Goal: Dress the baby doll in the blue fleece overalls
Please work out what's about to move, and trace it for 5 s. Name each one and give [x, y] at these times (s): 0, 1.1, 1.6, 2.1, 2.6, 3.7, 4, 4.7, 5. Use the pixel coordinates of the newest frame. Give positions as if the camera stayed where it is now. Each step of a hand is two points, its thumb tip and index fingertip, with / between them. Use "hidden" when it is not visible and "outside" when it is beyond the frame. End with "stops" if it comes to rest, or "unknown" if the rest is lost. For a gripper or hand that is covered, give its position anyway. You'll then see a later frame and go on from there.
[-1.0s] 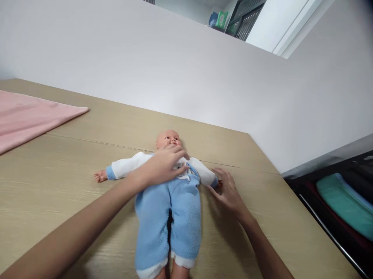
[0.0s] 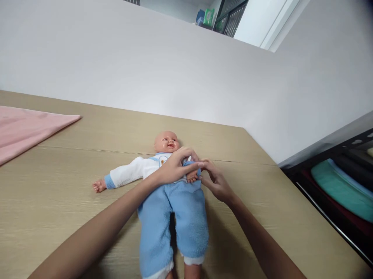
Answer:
left hand: [203, 166]/[197, 166] [196, 167]/[190, 163] [189, 162]/[189, 160] [187, 160]/[189, 157] [183, 160]/[185, 157] [180, 157]/[181, 157] [180, 161]/[179, 156] [149, 183]/[149, 185] [150, 184]/[150, 184]
right hand: [197, 177]/[195, 171] [195, 168]/[196, 167] unknown

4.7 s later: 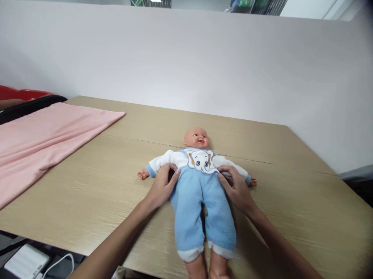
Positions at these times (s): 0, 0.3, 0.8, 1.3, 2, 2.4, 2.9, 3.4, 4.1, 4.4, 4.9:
left hand: [179, 170]/[179, 173] [180, 172]/[180, 172] [178, 162]/[175, 166] [180, 167]/[176, 171] [178, 159]/[178, 158] [187, 153]/[187, 152] [193, 154]/[191, 153] [191, 148]/[192, 150] [186, 148]/[183, 154] [185, 149]/[183, 155] [186, 157]/[182, 151]
right hand: [219, 175]/[218, 172] [216, 173]/[217, 173] [221, 169]/[224, 170] [225, 168]/[225, 171] [225, 165]/[223, 156] [217, 157]/[212, 156] [213, 155]/[212, 155] [217, 157]/[215, 158] [231, 182]/[227, 167] [244, 191]/[246, 186] [224, 216]/[236, 191]

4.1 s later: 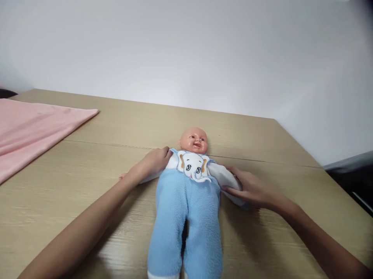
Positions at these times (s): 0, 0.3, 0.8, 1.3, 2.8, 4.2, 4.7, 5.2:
baby doll in white shirt: [191, 170] [192, 171] [192, 177] [191, 177] [196, 180] [172, 159] [168, 157] [167, 156]
blue fleece overalls: [188, 201] [188, 201] [188, 201] [188, 199] [185, 206] [148, 195] [145, 193] [148, 194]
left hand: [173, 152]/[170, 159] [173, 152]/[170, 160] [171, 168]/[168, 159] outside/[148, 249] [228, 194]/[224, 164] [141, 131]/[143, 129] unknown
right hand: [225, 188]/[220, 170] [238, 196]/[239, 189] [219, 236]/[232, 204] outside/[222, 239] [253, 191]/[265, 172] [179, 192]/[179, 181] [170, 181]/[172, 181] [179, 171]/[173, 175]

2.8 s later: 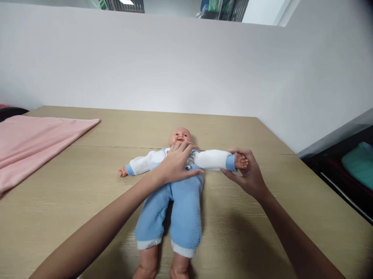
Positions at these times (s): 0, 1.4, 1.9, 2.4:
baby doll in white shirt: [179, 165] [158, 149] [155, 146] [155, 147]
blue fleece overalls: [174, 191] [142, 182] [139, 179] [142, 181]
left hand: [203, 173]/[201, 151] [134, 129]/[136, 128] unknown
right hand: [222, 168]/[230, 153] [163, 171]/[163, 163] [156, 163]/[158, 164] [161, 154]/[159, 159]

